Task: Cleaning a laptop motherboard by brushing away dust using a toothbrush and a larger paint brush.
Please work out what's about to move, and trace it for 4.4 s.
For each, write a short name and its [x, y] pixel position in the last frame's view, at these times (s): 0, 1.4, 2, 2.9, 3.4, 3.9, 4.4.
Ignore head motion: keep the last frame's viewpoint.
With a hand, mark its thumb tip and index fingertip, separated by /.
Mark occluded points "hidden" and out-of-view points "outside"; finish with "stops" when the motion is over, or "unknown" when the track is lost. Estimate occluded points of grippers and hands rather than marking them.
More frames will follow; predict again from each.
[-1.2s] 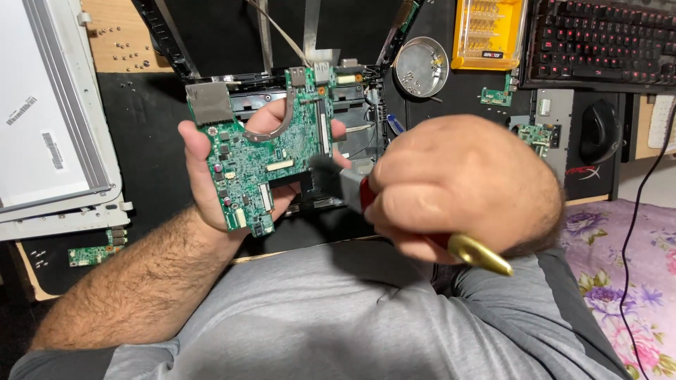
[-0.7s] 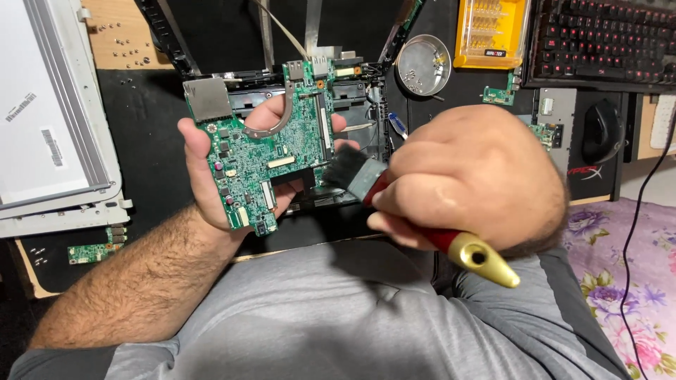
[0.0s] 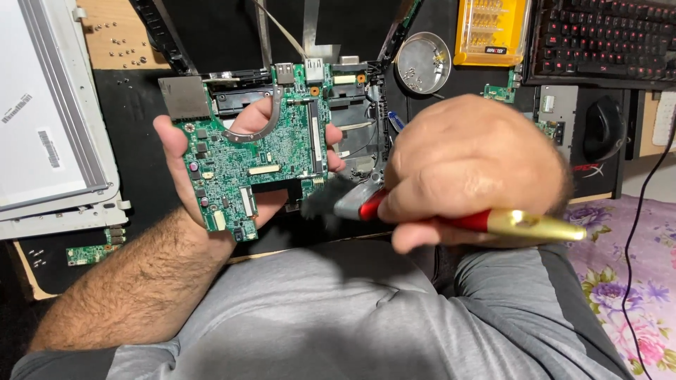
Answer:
green laptop motherboard: [254, 155] [272, 172] [278, 169] [273, 174] [273, 175] [283, 217] [134, 259]
paint brush with red and gold handle: [373, 206] [392, 152] [371, 188] [385, 166] [342, 220] [391, 215] [476, 168]
left hand: [160, 128]/[302, 97] [206, 154]/[329, 122] [208, 149]/[323, 118] [203, 158]/[325, 128] [212, 156]/[324, 124] [242, 216]/[341, 152] [21, 319]/[138, 187]
right hand: [394, 247]/[383, 213] [389, 186]/[402, 170] [381, 224]/[374, 208] [385, 222]/[380, 193] [357, 270]/[350, 238] [424, 289]/[401, 232] [466, 209]/[467, 193]

